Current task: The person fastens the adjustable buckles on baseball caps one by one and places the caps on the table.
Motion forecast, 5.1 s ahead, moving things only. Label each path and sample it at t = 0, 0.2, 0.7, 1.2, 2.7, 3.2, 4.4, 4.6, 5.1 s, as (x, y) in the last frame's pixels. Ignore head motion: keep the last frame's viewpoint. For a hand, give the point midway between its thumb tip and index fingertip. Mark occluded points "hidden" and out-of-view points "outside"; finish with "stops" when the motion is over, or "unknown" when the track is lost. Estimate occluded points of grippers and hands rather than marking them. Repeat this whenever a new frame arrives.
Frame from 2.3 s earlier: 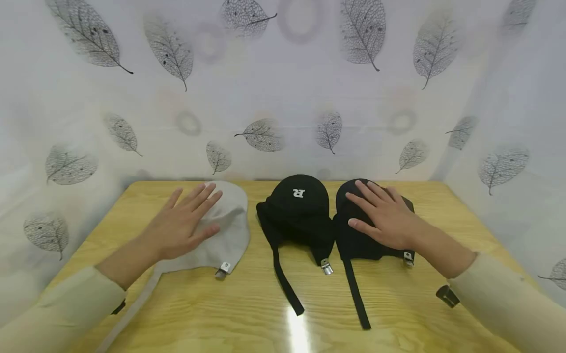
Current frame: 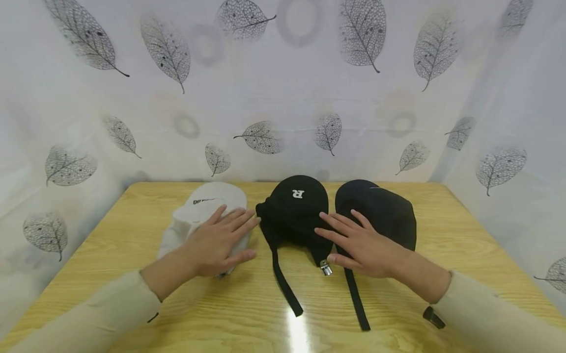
left hand: (257, 236) (261, 239) (274, 257) (282, 266) (287, 288) (282, 287) (287, 255) (285, 250) (282, 248)
right hand: (323, 246) (322, 248) (320, 251) (318, 258) (315, 265) (315, 262) (307, 244) (306, 245) (304, 249)

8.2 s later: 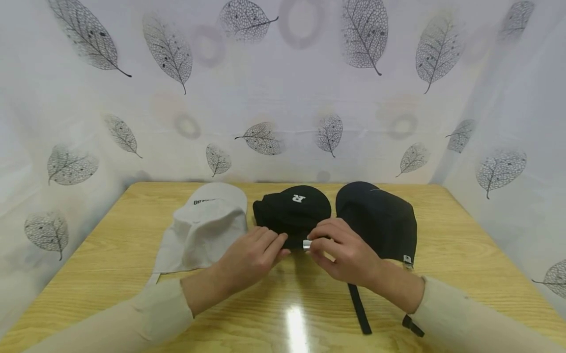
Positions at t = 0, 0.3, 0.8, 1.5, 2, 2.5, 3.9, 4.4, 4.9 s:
left hand: (288, 246) (287, 247) (288, 249) (290, 251) (289, 252) (293, 253) (297, 254) (300, 256) (300, 257)

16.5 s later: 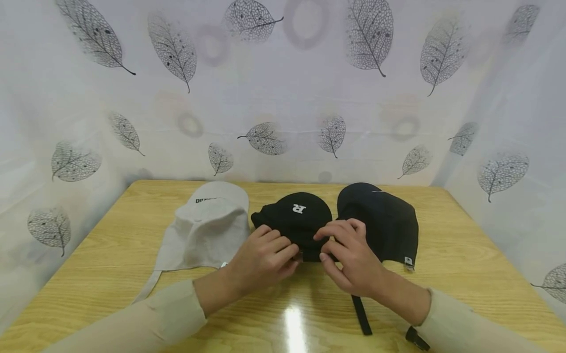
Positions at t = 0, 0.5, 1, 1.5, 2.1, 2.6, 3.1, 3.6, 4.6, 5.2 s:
black baseball cap with white R logo: (294, 222) (294, 220) (293, 217) (290, 218) (289, 218) (289, 219) (287, 218) (286, 205) (293, 218) (292, 221)
left hand: (297, 256) (299, 250) (302, 232) (299, 235) (305, 240) (306, 244) (301, 227) (303, 206) (297, 159) (300, 165)
right hand: (322, 258) (318, 252) (324, 233) (325, 236) (305, 242) (308, 244) (308, 241) (312, 222) (321, 195) (321, 181)

